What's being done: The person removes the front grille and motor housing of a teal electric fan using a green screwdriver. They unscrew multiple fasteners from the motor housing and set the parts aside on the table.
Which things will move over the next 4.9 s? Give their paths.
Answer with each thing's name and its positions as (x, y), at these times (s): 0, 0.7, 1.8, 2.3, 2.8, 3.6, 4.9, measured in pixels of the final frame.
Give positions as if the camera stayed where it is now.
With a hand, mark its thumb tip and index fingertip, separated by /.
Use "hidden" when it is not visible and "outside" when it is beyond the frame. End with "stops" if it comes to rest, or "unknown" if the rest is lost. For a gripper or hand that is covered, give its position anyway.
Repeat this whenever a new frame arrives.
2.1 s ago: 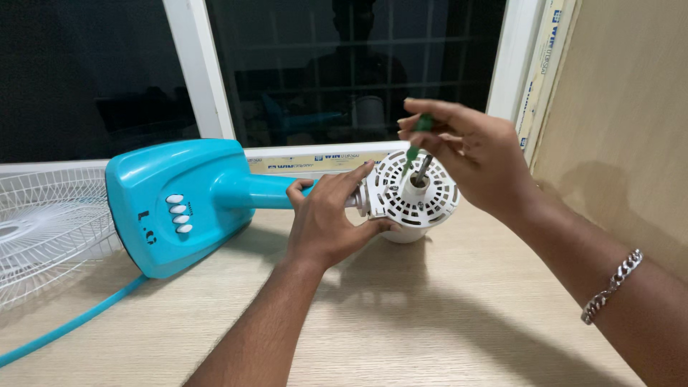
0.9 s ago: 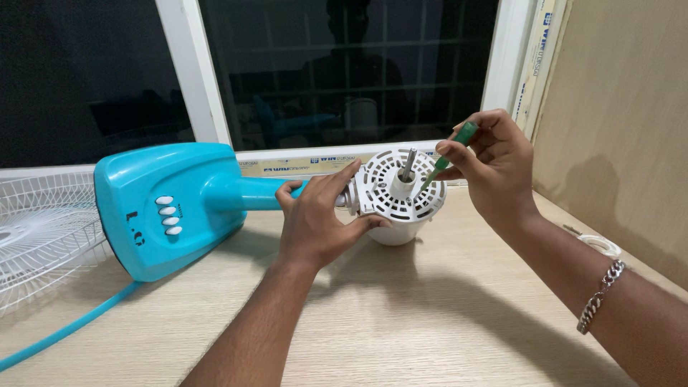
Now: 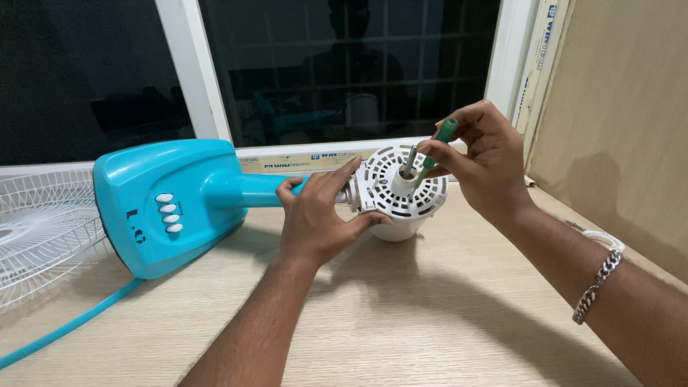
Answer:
green screwdriver: (433, 154) (426, 157) (413, 166) (409, 161) (413, 161) (423, 159) (419, 149)
left hand: (393, 226)/(362, 159) (394, 226)/(363, 159) (390, 226)/(360, 160) (392, 226)/(361, 162) (392, 226)/(361, 161) (425, 247)/(410, 152) (405, 228)/(395, 145)
right hand: (430, 143)/(446, 127) (416, 153)/(427, 127) (412, 161)/(407, 142) (412, 159)/(398, 124) (418, 153)/(404, 127) (418, 157)/(413, 124) (418, 136)/(416, 111)

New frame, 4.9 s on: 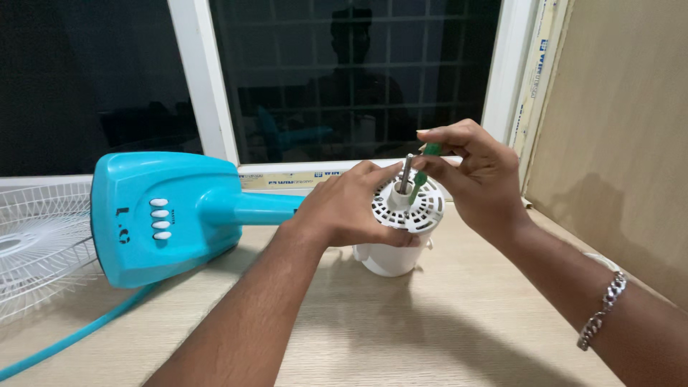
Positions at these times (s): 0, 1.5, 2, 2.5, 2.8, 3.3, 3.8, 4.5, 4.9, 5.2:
green screwdriver: (423, 174) (410, 173) (409, 174) (488, 142) (471, 168) hidden hidden (492, 217) (447, 191) (450, 190)
left hand: (408, 250)/(399, 169) (412, 258)/(400, 169) (410, 259)/(396, 174) (407, 249)/(398, 164) (408, 245)/(390, 167) (409, 244)/(392, 168) (411, 246)/(393, 167) (403, 251)/(375, 180) (397, 255)/(376, 179) (400, 256)/(383, 169)
right hand: (421, 162)/(420, 139) (415, 159)/(403, 143) (410, 166)/(399, 131) (515, 109)/(499, 111) (526, 76)/(518, 129) (435, 120)/(444, 160) (441, 110)/(443, 147) (443, 153)/(438, 168) (416, 188)/(422, 196) (419, 188)/(427, 197)

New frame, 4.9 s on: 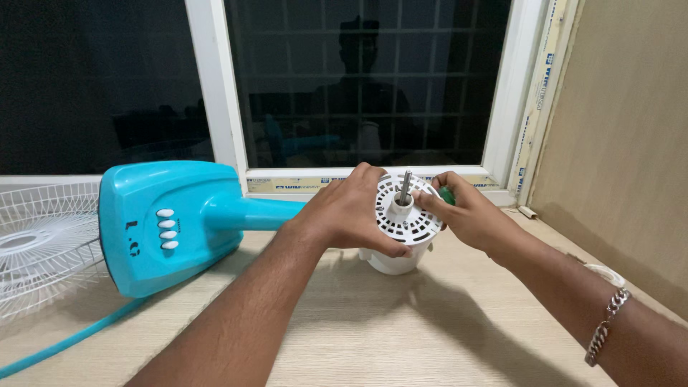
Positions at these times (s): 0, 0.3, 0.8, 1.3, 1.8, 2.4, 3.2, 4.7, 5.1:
green screwdriver: (447, 197) (450, 195) (464, 160) (415, 142) (410, 167) (408, 168) (405, 154) (399, 174) (398, 175)
left hand: (398, 259)/(377, 184) (401, 260)/(385, 174) (415, 241)/(363, 175) (414, 258)/(370, 185) stops
right hand: (417, 193)/(423, 201) (420, 193)/(428, 202) (493, 127)/(477, 151) (426, 130)/(415, 135) (409, 145)/(413, 164) (410, 144)/(410, 171) (412, 135)/(403, 145) (397, 164)/(398, 163) (398, 165)/(399, 163)

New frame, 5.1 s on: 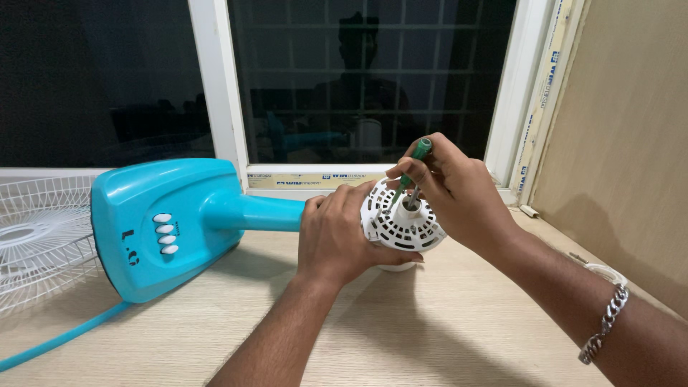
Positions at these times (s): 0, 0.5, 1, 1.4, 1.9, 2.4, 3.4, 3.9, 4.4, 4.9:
green screwdriver: (407, 176) (394, 175) (400, 176) (400, 180) (403, 184) (399, 182) (397, 186) (392, 192) (399, 185) (398, 185)
right hand: (408, 167)/(408, 164) (395, 182)/(385, 138) (401, 168)/(393, 143) (400, 175)/(390, 144) (404, 174)/(394, 157) (396, 182)/(390, 163) (384, 175)/(387, 157) (384, 184)/(386, 167) (392, 175)/(398, 155) (393, 178)/(391, 150)

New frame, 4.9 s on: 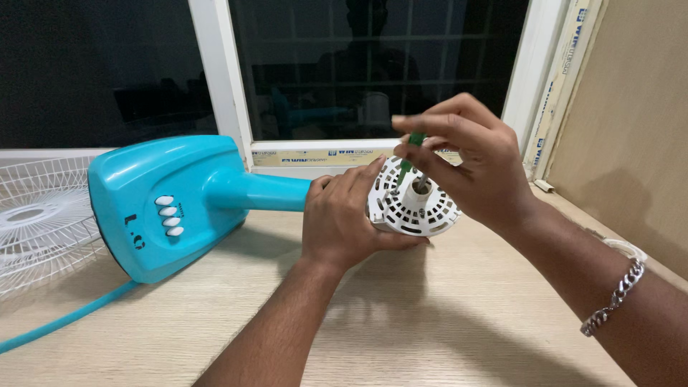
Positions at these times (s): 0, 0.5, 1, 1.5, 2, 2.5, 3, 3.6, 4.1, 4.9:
green screwdriver: (407, 161) (409, 157) (407, 154) (518, 50) (420, 168) (416, 171) (416, 170) (495, 110) (592, 185) (560, 219)
small metal screw: (394, 192) (394, 193) (392, 193) (392, 193) (395, 197) (389, 194) (392, 194) (488, 201) (551, 205) (525, 239)
left hand: (425, 245)/(380, 163) (424, 246)/(381, 162) (426, 247)/(381, 162) (427, 250)/(379, 160) (427, 246)/(383, 163) (427, 249)/(383, 163) (427, 247)/(384, 164) (427, 248)/(380, 162) (429, 245)/(386, 158) (441, 248)/(394, 156)
right hand: (401, 153)/(399, 122) (412, 150)/(412, 120) (417, 146)/(414, 106) (480, 59)/(467, 50) (397, 203)/(401, 178) (391, 197)/(401, 184) (392, 201)/(399, 187) (442, 129)/(448, 119) (553, 200)/(558, 207) (533, 236)/(537, 234)

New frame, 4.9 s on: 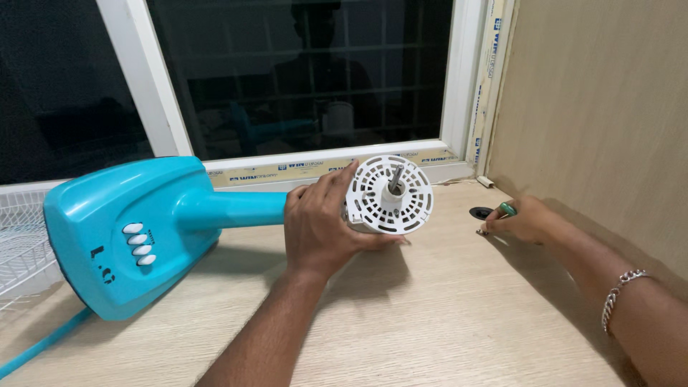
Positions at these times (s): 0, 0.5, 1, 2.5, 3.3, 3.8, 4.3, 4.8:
green screwdriver: (507, 210) (481, 196) (434, 210) (417, 209) (441, 186) (408, 151) (392, 152) hidden
teal fan body with white motor housing: (231, 210) (230, 209) (231, 207) (244, 193) (241, 195) stops
left hand: (405, 249)/(354, 166) (404, 253)/(352, 168) (394, 248)/(351, 168) (395, 247)/(370, 190) (394, 236)/(369, 195) stops
right hand: (487, 227)/(490, 225) (452, 210)/(455, 198) (398, 235)/(407, 180) (381, 210)/(391, 184) (419, 186)/(413, 186) (443, 86)/(432, 111) (409, 88)/(405, 119) (394, 131)/(401, 170)

